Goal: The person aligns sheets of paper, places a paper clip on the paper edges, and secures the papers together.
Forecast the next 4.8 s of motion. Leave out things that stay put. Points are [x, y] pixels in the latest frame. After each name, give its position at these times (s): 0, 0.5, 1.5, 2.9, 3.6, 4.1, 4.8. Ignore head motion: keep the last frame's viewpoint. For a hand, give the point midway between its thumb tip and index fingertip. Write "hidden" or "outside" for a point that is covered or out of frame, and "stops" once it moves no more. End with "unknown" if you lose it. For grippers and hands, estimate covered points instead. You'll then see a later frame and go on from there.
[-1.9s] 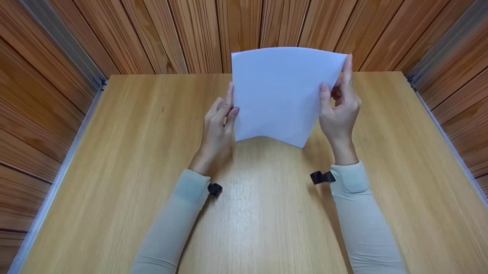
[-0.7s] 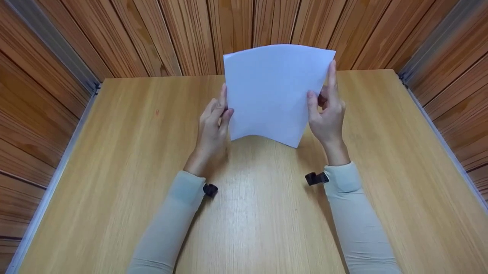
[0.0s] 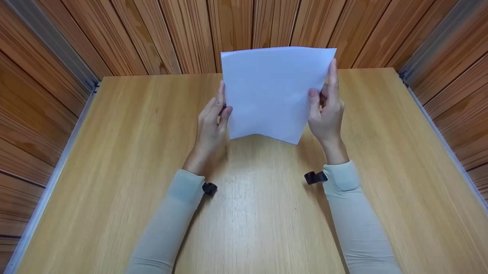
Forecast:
left hand: [232, 100] [235, 104] stops
right hand: [327, 77] [325, 78] [320, 80] [317, 88] [313, 92] [310, 94] [309, 93]

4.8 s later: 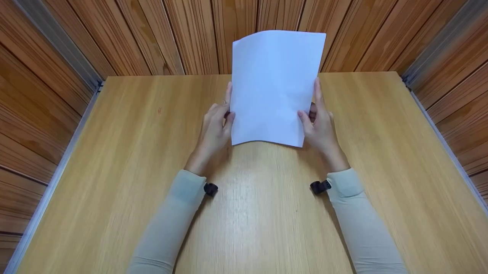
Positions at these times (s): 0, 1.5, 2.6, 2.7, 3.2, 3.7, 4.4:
stack of white paper sheets: [274, 88] [263, 95] [269, 100] stops
left hand: [238, 107] [225, 94] [231, 96] stops

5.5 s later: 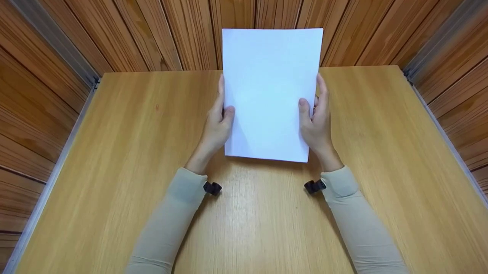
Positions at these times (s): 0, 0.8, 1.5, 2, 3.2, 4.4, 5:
stack of white paper sheets: [270, 95] [271, 95] [271, 96] [270, 97] [268, 100] stops
left hand: [230, 92] [231, 92] [231, 92] [232, 93] [230, 94] [229, 102] [216, 96]
right hand: [314, 88] [316, 87] [315, 86] [314, 86] [309, 88] stops

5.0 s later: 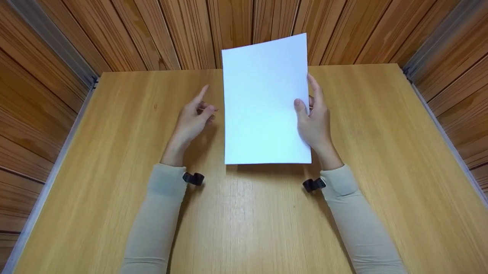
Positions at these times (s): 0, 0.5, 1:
left hand: [214, 96] [185, 90] [166, 97]

